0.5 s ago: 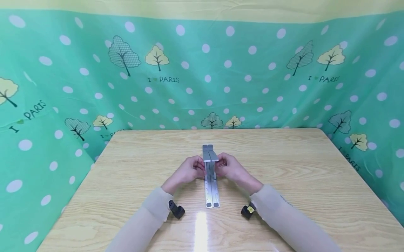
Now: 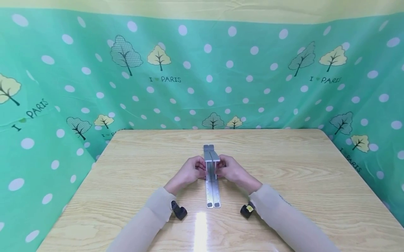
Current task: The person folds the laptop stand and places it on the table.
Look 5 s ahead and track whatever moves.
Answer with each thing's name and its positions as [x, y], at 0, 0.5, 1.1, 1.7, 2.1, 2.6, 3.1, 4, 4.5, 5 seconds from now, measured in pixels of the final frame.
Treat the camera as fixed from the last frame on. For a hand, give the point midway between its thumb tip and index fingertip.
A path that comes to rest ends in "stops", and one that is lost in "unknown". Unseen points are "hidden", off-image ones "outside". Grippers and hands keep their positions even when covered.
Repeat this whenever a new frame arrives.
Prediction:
silver folding laptop stand: [211, 172] [212, 172] [212, 171] [212, 168] [211, 168] [212, 168] [212, 167] [212, 163] stops

